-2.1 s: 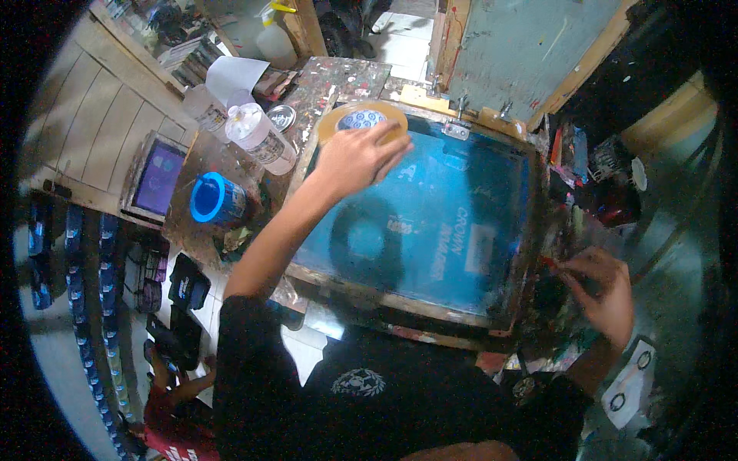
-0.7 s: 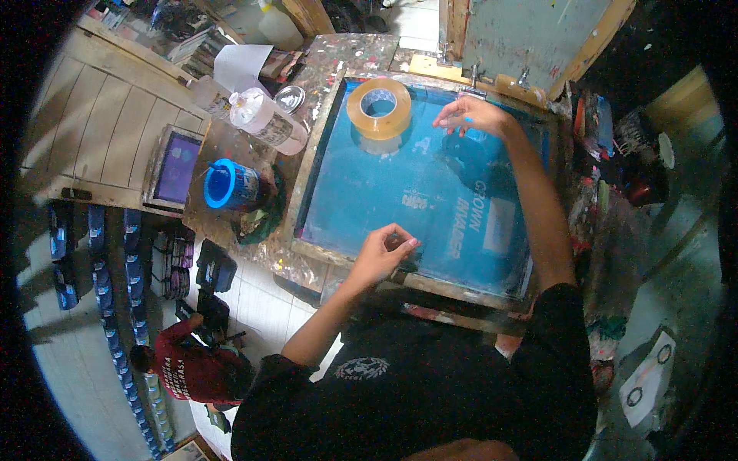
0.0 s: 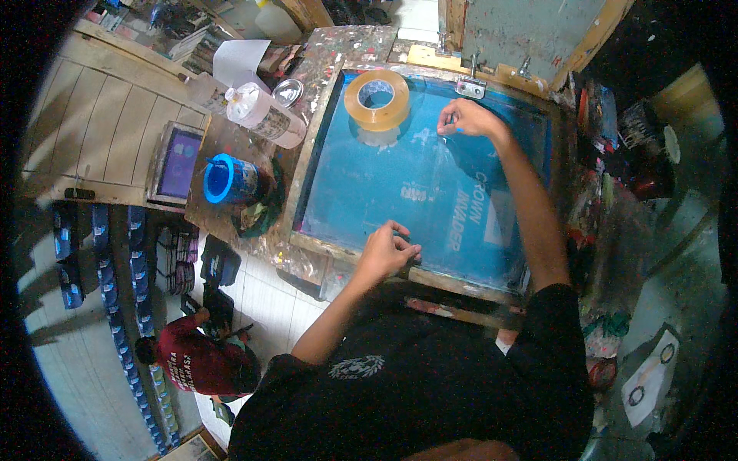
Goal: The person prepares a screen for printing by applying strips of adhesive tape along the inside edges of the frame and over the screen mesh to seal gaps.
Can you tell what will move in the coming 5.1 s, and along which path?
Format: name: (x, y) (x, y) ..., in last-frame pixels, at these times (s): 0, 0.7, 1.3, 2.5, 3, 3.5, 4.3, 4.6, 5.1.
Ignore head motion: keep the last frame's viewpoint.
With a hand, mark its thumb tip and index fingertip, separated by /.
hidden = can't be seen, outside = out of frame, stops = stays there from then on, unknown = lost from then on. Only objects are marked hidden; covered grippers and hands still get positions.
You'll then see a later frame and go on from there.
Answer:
roll of clear packing tape: (377, 100) (377, 100) (377, 100) (330, 234) (239, 218) (250, 243) (377, 98) (383, 102) (383, 102)
strip of clear tape: hidden hidden hidden (385, 149) (471, 319) (454, 382) (569, 243) (553, 214) (541, 227)
left hand: (418, 247)/(405, 237) (416, 254)/(392, 229) (410, 256)/(400, 238) (339, 204)/(333, 206) (291, 298)/(296, 266) (263, 385)/(270, 390) (414, 120)/(415, 100) (501, 248)/(529, 196) (477, 178)/(479, 177)
right hand: (440, 136)/(441, 130) (441, 142)/(442, 127) (442, 139)/(442, 127) (432, 107)/(432, 111) (562, 249)/(563, 246) (585, 284)/(586, 280) (610, 249)/(610, 240) (583, 211)/(583, 197) (578, 279)/(581, 276)

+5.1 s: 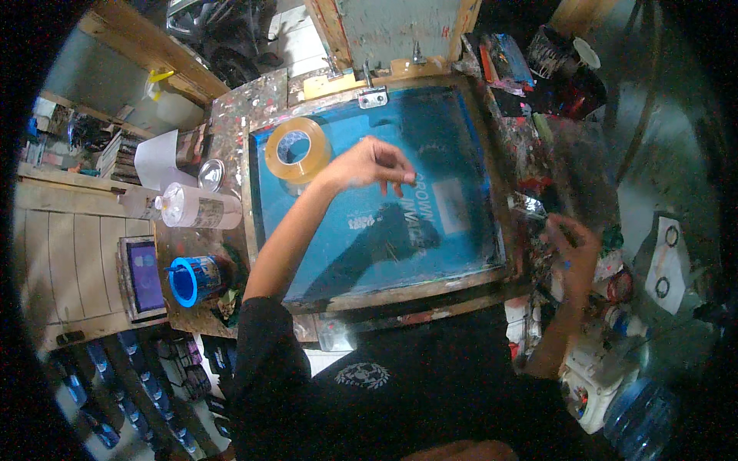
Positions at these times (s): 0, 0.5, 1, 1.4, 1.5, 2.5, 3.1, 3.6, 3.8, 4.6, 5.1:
roll of clear packing tape: (297, 150) (297, 150) (297, 150) (297, 150) (297, 150) (297, 150) (297, 150) (297, 150) (297, 150) (299, 276) (213, 302)
strip of clear tape: (490, 198) (447, 192) (445, 197) (446, 200) (446, 201) (445, 201) (447, 208) (440, 184) hidden hidden hidden
strip of clear tape: hidden hidden hidden hidden hidden hidden hidden hidden hidden (320, 193) (432, 288)
left hand: (411, 181)/(412, 179) (417, 134)/(423, 133) (419, 144)/(420, 130) (420, 146)/(418, 132) (420, 145)/(418, 132) (424, 146)/(418, 122) (443, 164)/(438, 141) (424, 148)/(415, 124) (347, 155)/(327, 133) (297, 254)/(295, 253) (273, 347)/(242, 313)
right hand: (549, 226)/(550, 220) (468, 255)/(469, 254) (458, 260)/(474, 248) (456, 260)/(479, 248) (456, 260)/(479, 248) (458, 260)/(489, 227) (438, 262)/(449, 260) (437, 228)/(446, 223) (384, 164)/(385, 137) (341, 145)/(343, 147) (505, 202)/(506, 200)

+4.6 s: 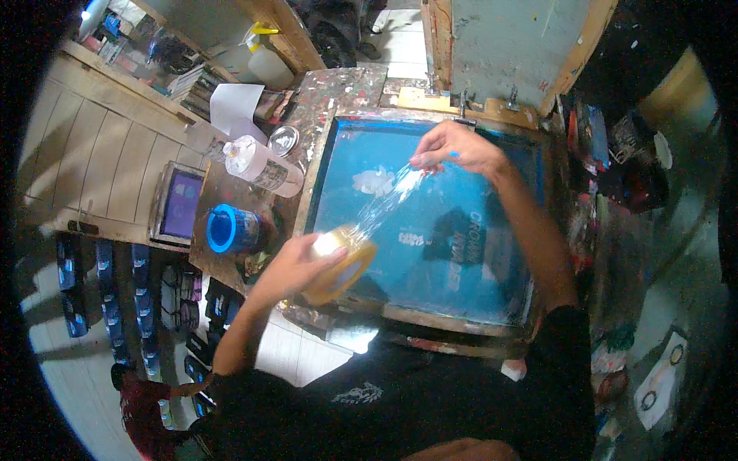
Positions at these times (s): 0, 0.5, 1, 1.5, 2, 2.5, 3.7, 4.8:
roll of clear packing tape: (338, 267) (257, 265) (261, 335) (355, 169) (372, 152) stops
strip of clear tape: (386, 199) (456, 325) (522, 330) (584, 330) (559, 303) (552, 278) (508, 245) (499, 248)
left hand: (345, 248)/(341, 245) (296, 327)/(281, 286) (276, 442)/outside (384, 201)/(393, 191) (409, 169)/(403, 148) (485, 295)/(501, 278) (505, 180)/(508, 181) (496, 185)/(496, 181)
right hand: (420, 162)/(421, 164) (546, 270)/(548, 268) (576, 318)/(578, 317) (611, 349)/(616, 339) (588, 306)/(590, 295) (610, 280)/(615, 272) (499, 311)/(507, 311) (490, 309)/(514, 300)

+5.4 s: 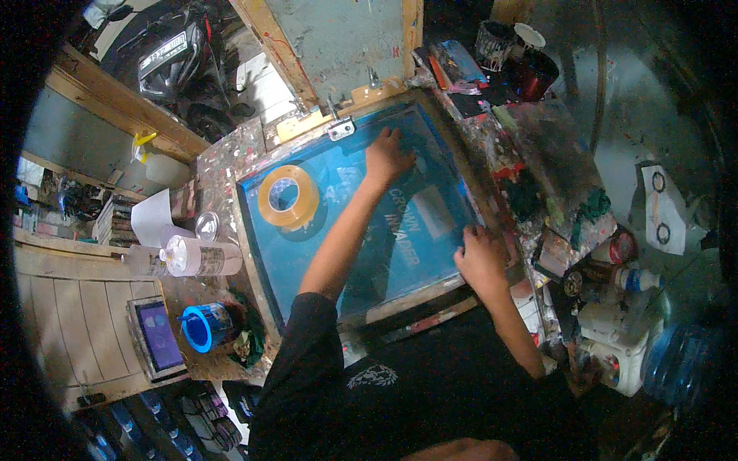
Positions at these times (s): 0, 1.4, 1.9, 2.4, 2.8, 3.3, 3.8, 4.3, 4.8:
roll of clear packing tape: (287, 197) (292, 222) (322, 320) (259, 402) (249, 399) (259, 221) (281, 220) stops
strip of clear tape: hidden hidden (425, 294) (495, 419) (452, 446) (519, 230) (429, 259) (426, 269) (449, 267)
left hand: (412, 155)/(400, 136) (320, 238)/(296, 223) (348, 332)/(317, 315) outside outside (293, 221)/(289, 206) (323, 210)/(298, 196) (403, 304)/(397, 285) (471, 281)/(449, 242)
right hand: (459, 250)/(467, 236) (334, 203)/(326, 192) (496, 250)/(498, 250) (558, 246)/(561, 246) (536, 247)/(535, 247) (536, 229)/(524, 217) (459, 259)/(439, 249) (456, 241)/(449, 236) (461, 275)/(452, 264)

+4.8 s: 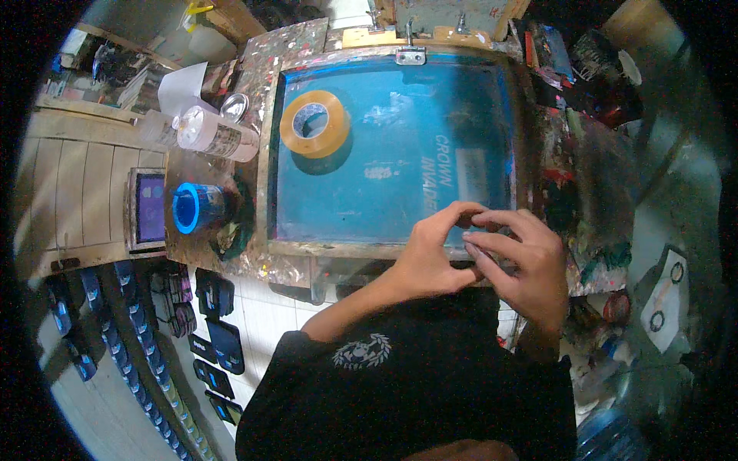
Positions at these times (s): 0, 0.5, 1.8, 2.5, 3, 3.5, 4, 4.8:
strip of clear tape: (470, 236) (447, 235) (437, 238) (434, 237) (433, 237) (431, 235) (436, 240) (436, 240)
left hand: (484, 260)/(480, 212) (410, 261)/(416, 242) (380, 238)/(375, 235) (384, 233)/(376, 227) (386, 233)/(373, 228) (376, 231)/(366, 209) (426, 262)/(410, 241) (418, 262)/(408, 242)
right hand: (479, 251)/(476, 235) (484, 229)/(483, 213) (495, 238)/(497, 238) (482, 233)/(490, 232) (481, 233)/(489, 234) (483, 239)/(490, 219) (449, 250)/(460, 236) (453, 264)/(464, 242)

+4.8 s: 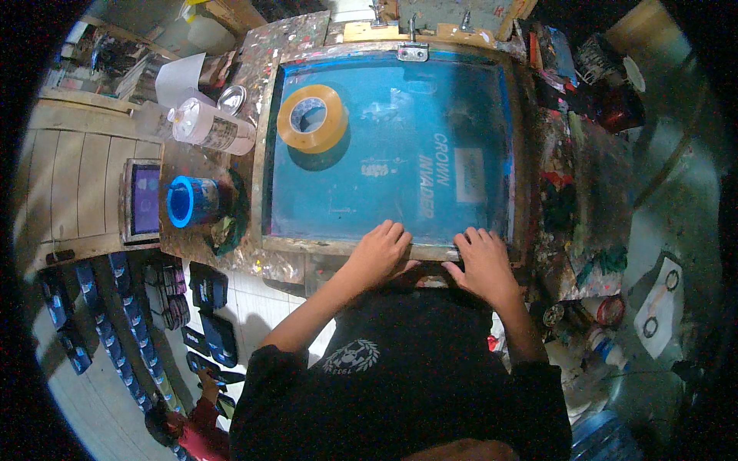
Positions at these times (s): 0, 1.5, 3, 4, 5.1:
roll of clear packing tape: (312, 119) (312, 243) (307, 88) (320, 92) (320, 92)
strip of clear tape: hidden (424, 254) (504, 148) (438, 124) (432, 119)
left hand: (413, 261)/(403, 240) (335, 258)/(306, 233) (344, 93)/(346, 78) (393, 136)/(387, 134) (383, 122)/(371, 106)
right hand: (449, 265)/(460, 243) (502, 239)/(504, 240) (535, 155)/(526, 140) (484, 126)/(477, 117) (482, 129)/(486, 113)

